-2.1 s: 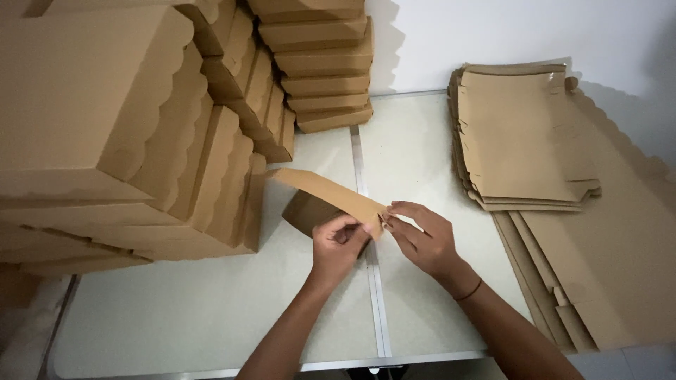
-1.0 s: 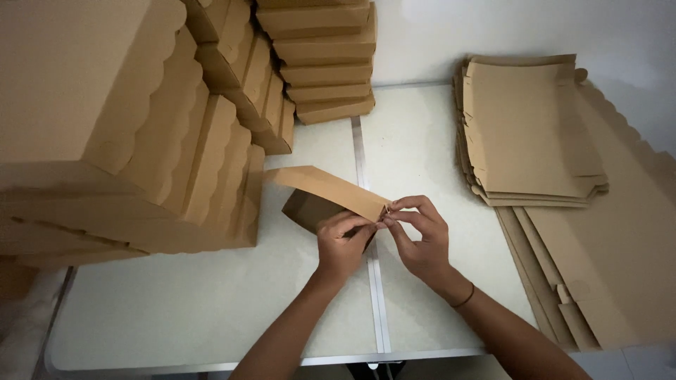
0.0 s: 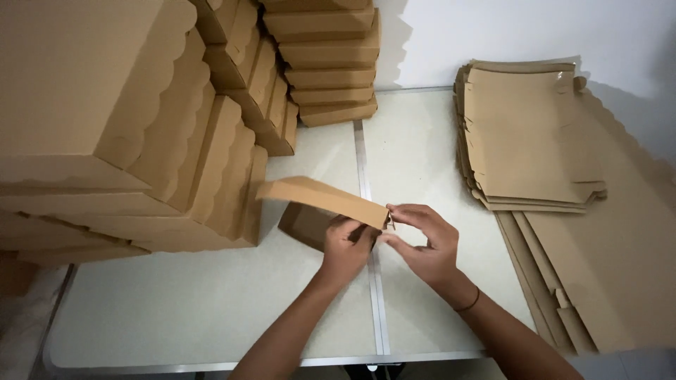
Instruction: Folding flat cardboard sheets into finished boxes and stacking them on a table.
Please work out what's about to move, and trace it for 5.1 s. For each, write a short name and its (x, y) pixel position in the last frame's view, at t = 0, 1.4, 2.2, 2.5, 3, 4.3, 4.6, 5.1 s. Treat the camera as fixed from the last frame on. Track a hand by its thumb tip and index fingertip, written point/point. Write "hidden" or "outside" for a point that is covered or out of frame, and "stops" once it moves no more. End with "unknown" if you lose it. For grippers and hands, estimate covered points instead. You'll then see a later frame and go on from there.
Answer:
small brown cardboard box: (325, 213) (414, 213) (422, 210) (422, 207) (428, 202) (431, 209) stops
left hand: (376, 219)/(385, 225) (352, 213)/(337, 219) (371, 221)/(374, 217) (363, 214)/(367, 212) (379, 219)/(377, 220) (380, 222)/(386, 222) (392, 230)/(373, 206) (386, 226)/(382, 212)
right hand: (380, 232)/(393, 209) (479, 170)/(482, 152) (384, 225)/(390, 226) (390, 227)/(392, 238) (386, 220)/(380, 218) (390, 223)/(389, 226) (393, 223)/(389, 222) (399, 222)/(388, 218)

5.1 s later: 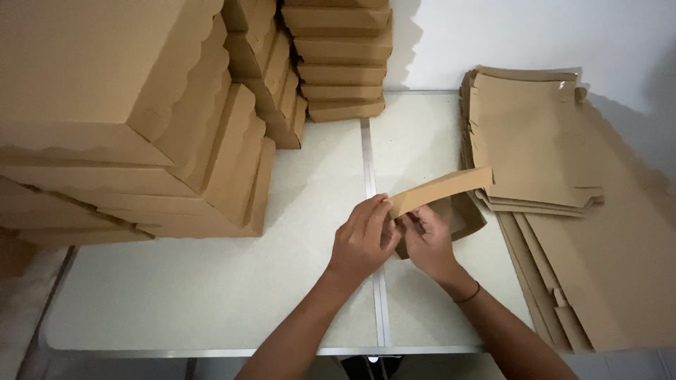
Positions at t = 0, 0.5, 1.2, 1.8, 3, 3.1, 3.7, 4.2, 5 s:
small brown cardboard box: (440, 207) (371, 208) (393, 207) (384, 211) (384, 193) (384, 191) (370, 200) (349, 195) (365, 179)
left hand: (392, 219)/(390, 204) (313, 187)/(314, 163) (348, 197)/(353, 176) (347, 230)/(347, 180) (341, 185)/(337, 167) (345, 186)/(338, 165) (382, 201)/(341, 181) (351, 186)/(322, 184) (381, 216)/(341, 184)
right hand: (404, 216)/(393, 212) (388, 246)/(393, 224) (439, 189)/(464, 156) (429, 226)/(420, 197) (426, 210)/(423, 204) (424, 210)/(422, 203) (398, 219)/(402, 204) (385, 228)/(389, 209) (392, 216)/(406, 184)

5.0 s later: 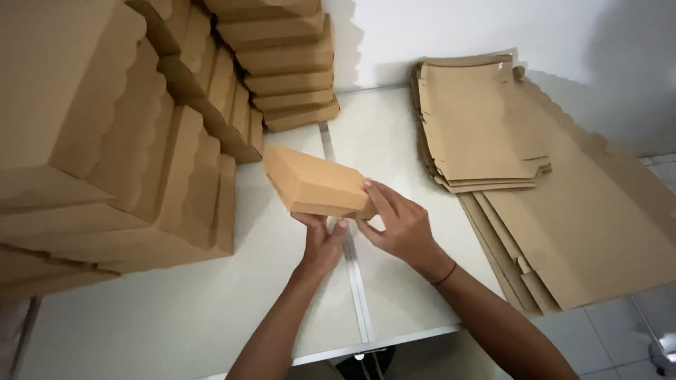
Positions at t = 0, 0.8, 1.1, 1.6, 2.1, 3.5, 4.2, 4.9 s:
small brown cardboard box: (319, 186) (288, 143) (290, 141) (297, 142) stops
small brown cardboard box: (475, 121) (475, 121) (475, 121) (475, 121) (475, 120) (371, 215) (322, 168) (299, 215)
left hand: (349, 218)/(305, 193) (331, 201)/(334, 204) (333, 202)/(336, 204) (330, 202)/(335, 206) (331, 202)/(337, 207) (328, 214)/(326, 182) (314, 196)/(283, 187) (334, 213)/(331, 218)
right hand: (357, 216)/(364, 184) (330, 163)/(319, 147) (330, 158)/(321, 141) (414, 155)/(425, 117) (439, 170)/(443, 158) (349, 297)/(341, 276) (387, 195)/(372, 176) (374, 280)/(346, 229)

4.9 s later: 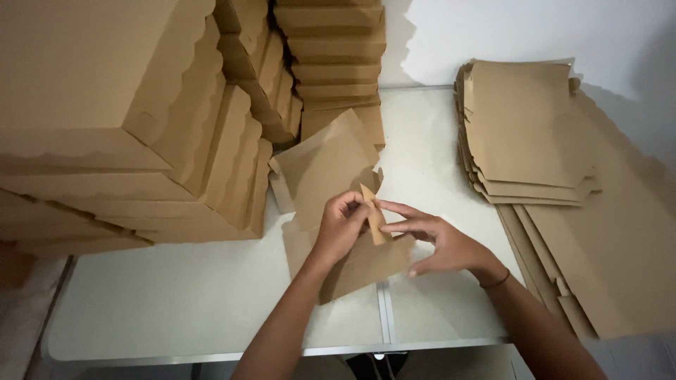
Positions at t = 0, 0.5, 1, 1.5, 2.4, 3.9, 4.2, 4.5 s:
small brown cardboard box: (338, 206) (336, 195) (341, 185) (337, 184) (344, 193) (335, 217) (339, 219) (342, 216)
left hand: (369, 207)/(365, 213) (377, 218)/(374, 210) (380, 212)/(377, 206) (383, 213)/(378, 206) (387, 233)/(381, 217) (386, 221)/(386, 221) (389, 221)/(389, 221) (391, 222)/(394, 224)
right hand: (407, 281)/(382, 226) (396, 227)/(402, 237) (395, 223)/(398, 233) (399, 219)/(392, 224) (396, 209)/(408, 190) (391, 215)/(390, 215) (393, 217)/(391, 214) (397, 217)/(392, 210)

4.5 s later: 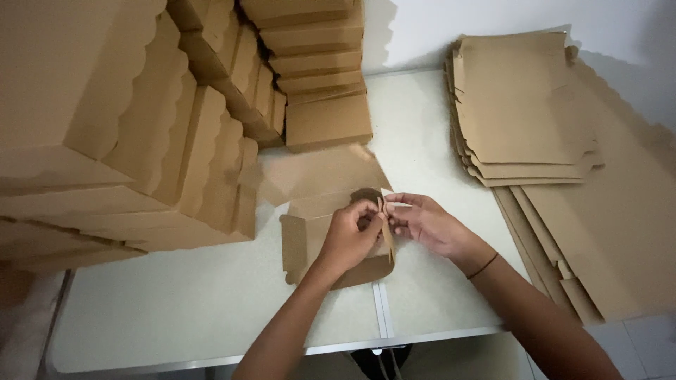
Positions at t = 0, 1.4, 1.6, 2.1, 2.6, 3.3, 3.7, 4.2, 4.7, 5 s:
left hand: (380, 216)/(383, 217) (375, 211)/(376, 210) (375, 210)/(377, 210) (371, 205)/(372, 212) (369, 202)/(371, 209) (363, 206)/(362, 221) (361, 206)/(361, 229) (371, 213)/(368, 231) (391, 230)/(379, 237) (367, 213)/(360, 217)
right hand: (388, 209)/(383, 202) (378, 208)/(375, 208) (378, 208)/(374, 203) (381, 203)/(372, 194) (379, 220)/(379, 193) (364, 263)/(362, 235) (363, 264)/(369, 230) (366, 267)/(378, 213) (395, 207)/(392, 201) (389, 208)/(385, 211)

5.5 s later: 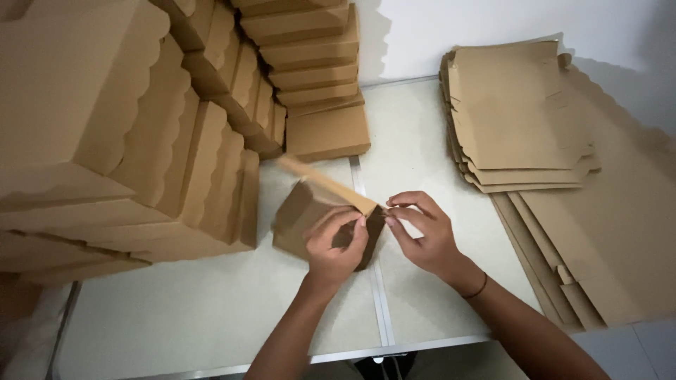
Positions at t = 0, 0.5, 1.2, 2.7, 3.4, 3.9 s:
small brown cardboard box: (323, 209) (325, 213) (325, 216) (333, 225) (369, 236) (404, 190)
left hand: (361, 214)/(364, 215) (383, 214)/(379, 221) (384, 217)/(381, 222) (390, 222)/(394, 225) (384, 231)/(392, 223) (353, 198)/(328, 167)
right hand: (388, 216)/(387, 213) (389, 210)/(389, 210) (389, 212)/(389, 214) (376, 236)/(400, 209) (426, 200)/(417, 169) (469, 130)/(457, 98)

